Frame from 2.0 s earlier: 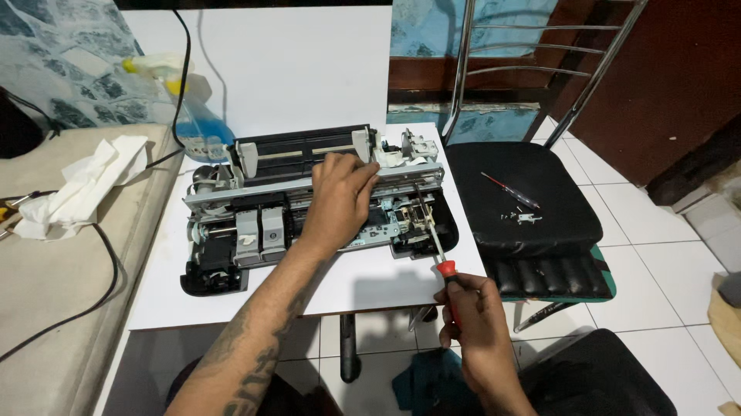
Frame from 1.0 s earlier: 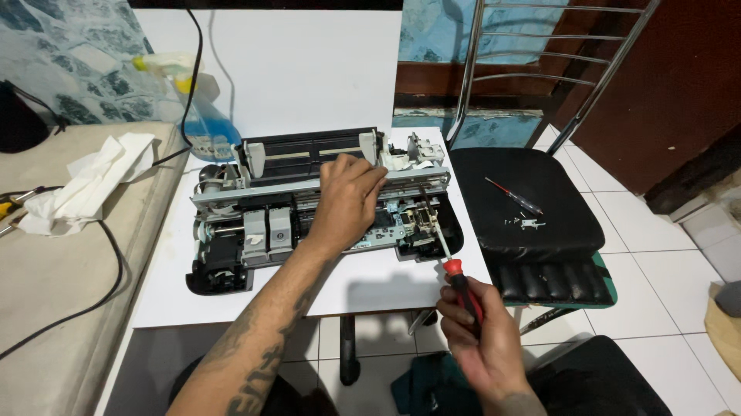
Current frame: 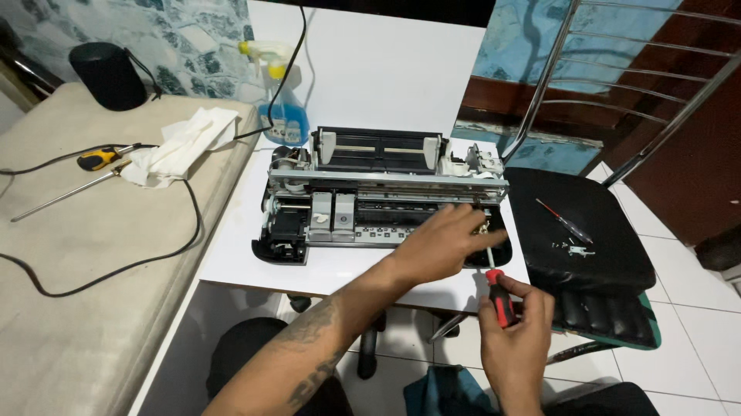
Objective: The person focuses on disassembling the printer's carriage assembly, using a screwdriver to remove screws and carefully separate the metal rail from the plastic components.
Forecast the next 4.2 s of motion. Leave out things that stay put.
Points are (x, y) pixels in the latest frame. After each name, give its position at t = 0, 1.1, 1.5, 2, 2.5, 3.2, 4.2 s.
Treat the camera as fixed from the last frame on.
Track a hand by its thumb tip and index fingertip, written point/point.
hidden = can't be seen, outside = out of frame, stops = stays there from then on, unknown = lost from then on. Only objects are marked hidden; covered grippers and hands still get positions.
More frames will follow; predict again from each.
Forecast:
left hand: (461, 237)/(507, 231) (489, 242)/(489, 247) (493, 250)/(488, 255) (490, 253)/(486, 256) (485, 248)/(482, 255) (494, 257)/(486, 255) (495, 260)/(492, 256)
right hand: (489, 302)/(502, 278) (516, 303)/(498, 298) (537, 310)/(495, 304) (538, 309)/(498, 301) (534, 309)/(500, 309) (505, 307)/(500, 289) (509, 311)/(502, 294)

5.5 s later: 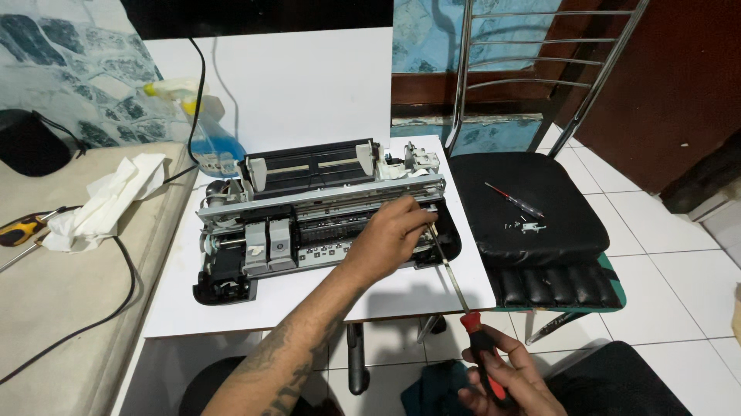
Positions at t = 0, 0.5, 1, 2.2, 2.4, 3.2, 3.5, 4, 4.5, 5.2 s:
red and black screwdriver: (471, 321) (550, 313) (613, 321) (521, 275) (495, 241) (481, 232) (480, 232) (513, 308) (443, 332) (515, 297)
opened inkjet printer chassis: (321, 215) (321, 215) (321, 215) (321, 215) (321, 215) (320, 220) (322, 219) (356, 242) (348, 237) (332, 237)
left hand: (422, 226)/(435, 218) (480, 231)/(463, 232) (512, 228)/(525, 222) (224, 267)/(202, 263) (194, 287)/(160, 274) (208, 285)/(176, 267) (205, 275)/(181, 261) (201, 252)/(191, 234) (209, 175)/(220, 182) (223, 230)/(207, 213)
right hand: (488, 354)/(481, 330) (562, 352)/(556, 317) (625, 360)/(615, 328) (496, 284)/(498, 285) (465, 248)/(471, 246) (457, 241)/(468, 243) (457, 250)/(470, 245) (476, 326)/(497, 311) (404, 344)/(436, 349) (530, 349)/(518, 300)

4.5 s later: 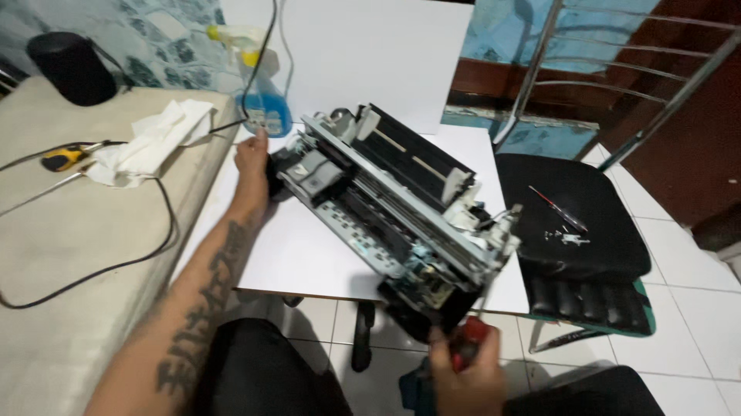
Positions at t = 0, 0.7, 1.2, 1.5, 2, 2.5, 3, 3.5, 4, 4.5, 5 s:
red and black screwdriver: (475, 328) (566, 306) (554, 208) (574, 214) (659, 240) (580, 256) (569, 244) (569, 240) (568, 234) stops
left hand: (259, 131)/(265, 140) (283, 189)/(267, 169) (475, 240)/(505, 196) (380, 268)/(381, 236) (361, 299)/(366, 280) (407, 299)/(409, 269) (406, 298)/(416, 280) (407, 301)/(409, 277) (396, 304)/(399, 284) (414, 300)/(416, 274) (429, 299)/(430, 271)
right hand: (434, 333)/(464, 343) (576, 362)/(569, 310) (697, 251)/(676, 234) unknown

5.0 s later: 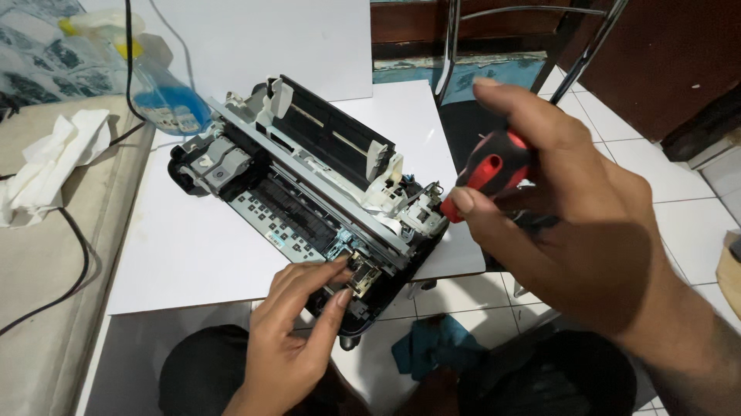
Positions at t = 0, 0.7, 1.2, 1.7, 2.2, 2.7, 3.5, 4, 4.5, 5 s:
red and black screwdriver: (463, 199) (437, 200) (441, 206) (443, 202) (442, 179) (458, 192) (444, 189) (448, 189) (454, 201) (623, 208)
left hand: (348, 295)/(345, 263) (437, 225)/(457, 181) (441, 231)/(456, 224) (450, 232)/(437, 229) (450, 232)/(437, 218) (450, 232)/(444, 230) (436, 237)/(434, 242) (423, 234)/(425, 209) (379, 235)/(387, 208) (455, 278)/(461, 251)
right hand: (467, 199)/(490, 90) (464, 165)/(457, 85) (472, 166)/(465, 89) (448, 161)/(457, 84) (413, 193)/(443, 91) (417, 217)/(433, 143) (436, 216)/(442, 135) (441, 215)/(456, 140) (459, 221)/(479, 135) (640, 216)/(687, 113)

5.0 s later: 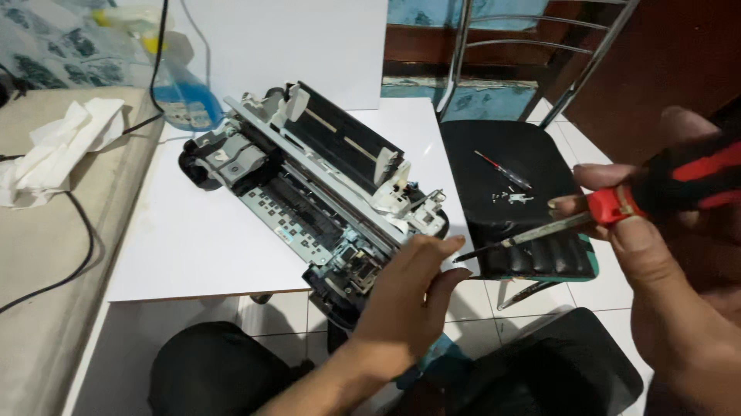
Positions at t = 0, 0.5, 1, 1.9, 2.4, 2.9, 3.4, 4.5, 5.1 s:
red and black screwdriver: (611, 205) outside outside (511, 148) (466, 133) (469, 130) (478, 118) (484, 113) (472, 117)
left hand: (459, 271)/(464, 246) (534, 256)/(534, 259) (504, 215)/(517, 202) (445, 204)/(449, 180) (431, 186)/(435, 184) (429, 185)/(435, 185) stops
right hand: (626, 209)/(662, 131) outside outside (507, 157)/(542, 110) (459, 144)/(488, 94) (462, 138)/(488, 94) (454, 128)/(507, 92) (460, 124)/(514, 85) (451, 126)/(500, 92)

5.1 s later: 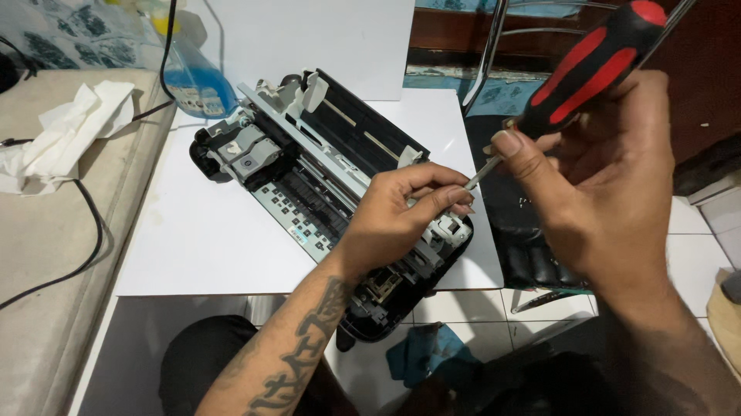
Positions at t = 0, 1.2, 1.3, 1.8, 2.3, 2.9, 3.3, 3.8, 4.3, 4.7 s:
red and black screwdriver: (529, 125) (496, 142) (501, 145) (507, 121) (491, 120) (489, 124) (508, 155) (491, 146) (496, 144) (514, 158)
left hand: (461, 192)/(470, 191) (482, 195)/(448, 207) (482, 197)/(449, 203) (474, 200)/(444, 202) (470, 198)/(434, 205) (467, 200)/(451, 195) (467, 206)/(477, 184) (458, 207)/(475, 179) (454, 203)/(467, 198) (432, 223)/(436, 216)
right hand: (501, 134)/(567, 97) (511, 118)/(565, 0) (515, 97)/(537, 21) (471, 128)/(520, 34) (470, 138)/(486, 108) (473, 147)/(477, 120) (459, 164)/(493, 92) (449, 167)/(475, 129) (446, 180)/(464, 153) (457, 182)/(469, 172)

